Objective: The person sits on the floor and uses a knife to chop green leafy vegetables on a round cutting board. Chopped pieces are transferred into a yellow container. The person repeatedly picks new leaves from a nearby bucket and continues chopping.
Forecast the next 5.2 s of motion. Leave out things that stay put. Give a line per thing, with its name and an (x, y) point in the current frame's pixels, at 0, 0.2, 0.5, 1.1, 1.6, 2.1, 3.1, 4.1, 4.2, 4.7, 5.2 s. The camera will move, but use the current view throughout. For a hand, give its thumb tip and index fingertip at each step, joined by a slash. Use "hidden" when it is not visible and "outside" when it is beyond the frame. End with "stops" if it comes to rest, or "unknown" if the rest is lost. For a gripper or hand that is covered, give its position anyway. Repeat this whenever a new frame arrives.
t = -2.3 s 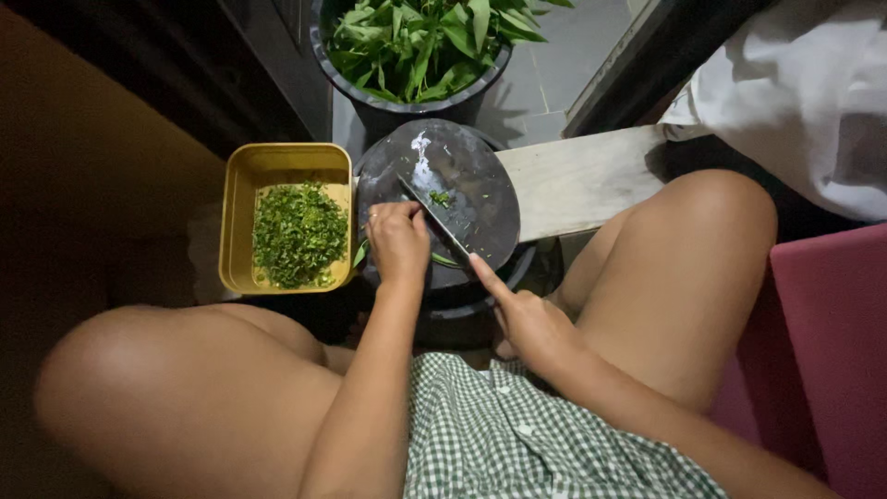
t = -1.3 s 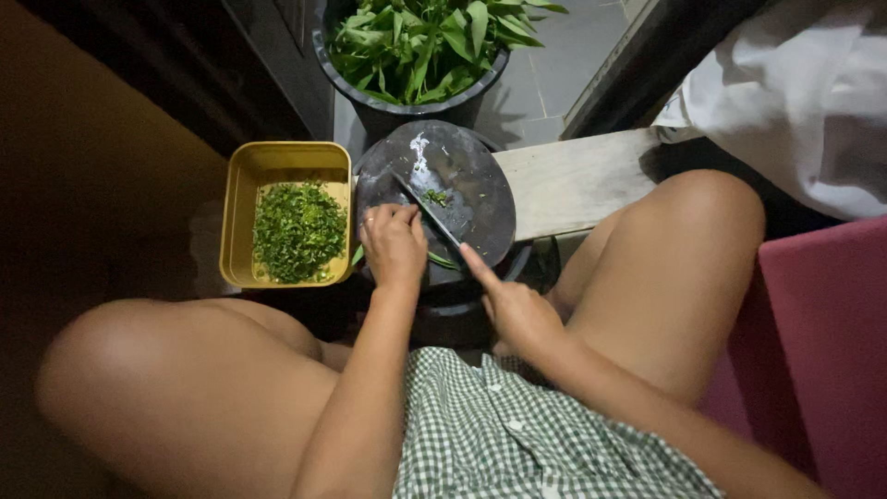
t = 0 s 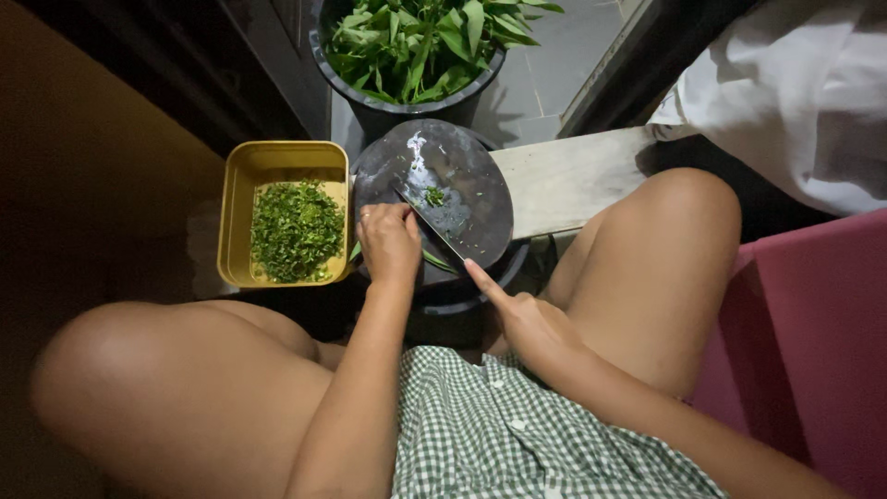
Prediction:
kitchen knife: (445, 241) (447, 233) (462, 247) (464, 236) (452, 239) (466, 255) (450, 242) (449, 243) (455, 239) (467, 260) (457, 236)
left hand: (411, 214)/(407, 211) (418, 215)/(416, 212) (423, 216)/(420, 211) (423, 219)/(417, 216) (422, 219)/(417, 214) (420, 220)/(418, 217) (420, 224)/(416, 218) (417, 223)/(414, 218) (416, 223)/(416, 217) (418, 225)/(414, 223) (421, 229)/(417, 225)
right hand: (511, 316)/(474, 259) (501, 306)/(479, 248) (520, 323)/(497, 265) (523, 318)/(500, 259) (504, 314)/(483, 254) (527, 331)/(502, 273) (507, 316)/(484, 261) (510, 319)/(483, 258) (506, 309)/(487, 253) (525, 333)/(500, 274) (512, 312)/(491, 254)

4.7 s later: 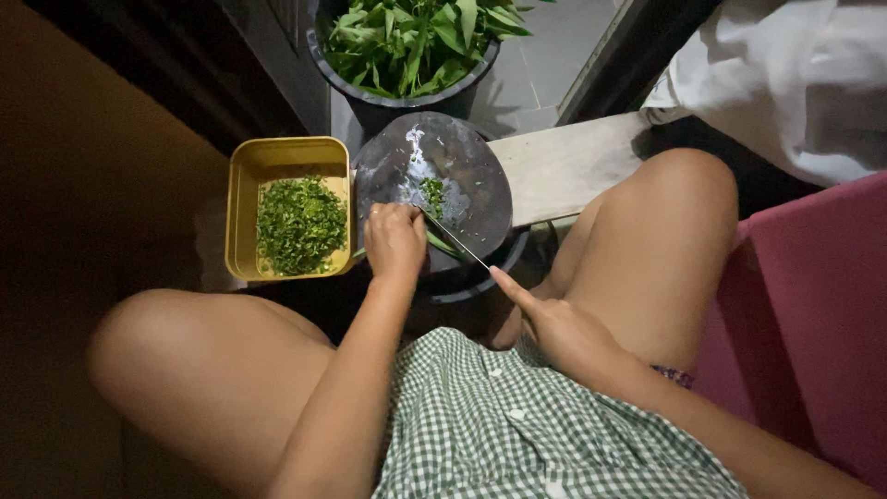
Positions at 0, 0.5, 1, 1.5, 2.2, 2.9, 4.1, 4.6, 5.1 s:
kitchen knife: (467, 249) (457, 226) (458, 249) (474, 258) (466, 240) (450, 244) (466, 245) (451, 245) (474, 254)
right hand: (526, 321)/(500, 262) (513, 299)/(490, 242) (530, 328)/(489, 261) (536, 329)/(511, 271) (526, 312)/(501, 252) (518, 321)/(482, 257) (527, 315)/(503, 257) (529, 319)/(487, 263) (539, 324)/(512, 268)

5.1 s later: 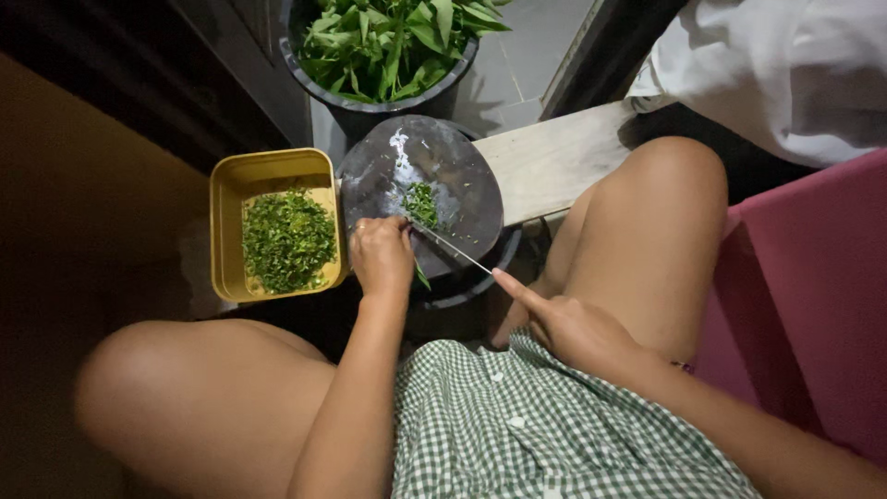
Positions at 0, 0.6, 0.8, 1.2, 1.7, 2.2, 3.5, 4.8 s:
kitchen knife: (466, 256) (450, 242) (466, 245) (454, 250) (466, 255) (441, 237) (453, 253) (448, 235)
right hand: (536, 322)/(505, 267) (519, 307)/(488, 250) (533, 310)/(506, 252) (538, 320)/(491, 265) (536, 324)/(503, 266) (507, 303)/(477, 247) (530, 324)/(487, 266) (519, 304)/(490, 249)

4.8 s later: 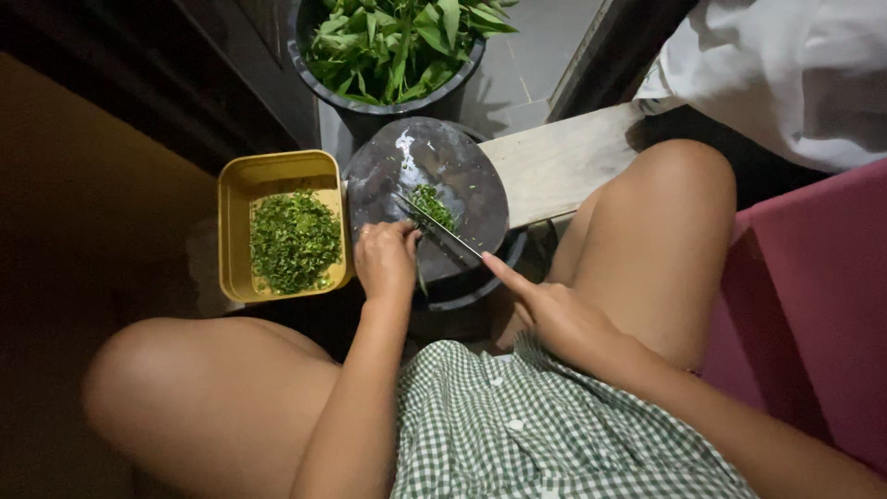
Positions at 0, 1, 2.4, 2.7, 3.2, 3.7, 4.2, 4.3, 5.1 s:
kitchen knife: (455, 237) (468, 257) (448, 233) (464, 259) (454, 244) (461, 251) (453, 254) (447, 250) (456, 254)
right hand: (525, 307)/(496, 252) (539, 326)/(506, 267) (513, 298)/(485, 244) (529, 325)/(500, 267) (521, 307)/(491, 252) (530, 314)/(500, 257) (530, 321)/(488, 263) (525, 318)/(485, 261) (524, 326)/(494, 267)

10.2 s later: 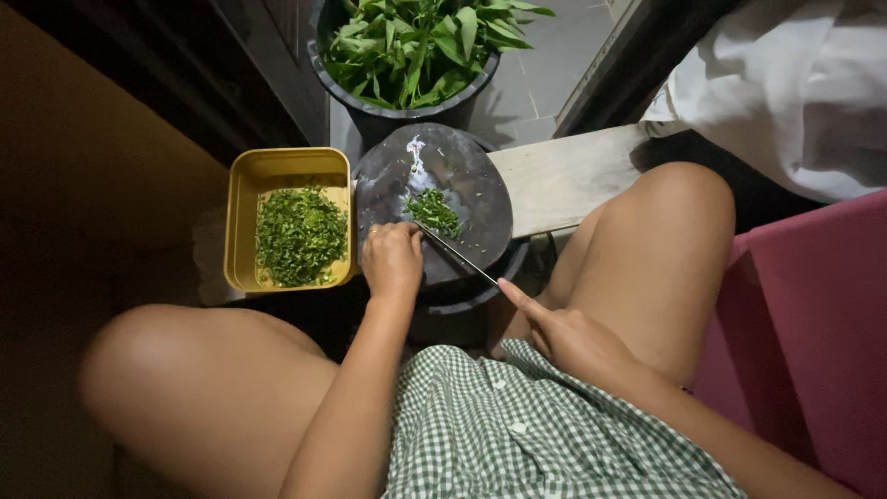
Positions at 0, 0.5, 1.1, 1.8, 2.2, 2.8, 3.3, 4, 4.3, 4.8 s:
right hand: (534, 333)/(508, 275) (535, 325)/(510, 268) (533, 324)/(506, 271) (511, 339)/(494, 264) (529, 335)/(505, 277) (529, 322)/(503, 267) (530, 337)/(501, 279) (535, 332)/(510, 275) (537, 318)/(514, 265) (520, 338)/(494, 272)

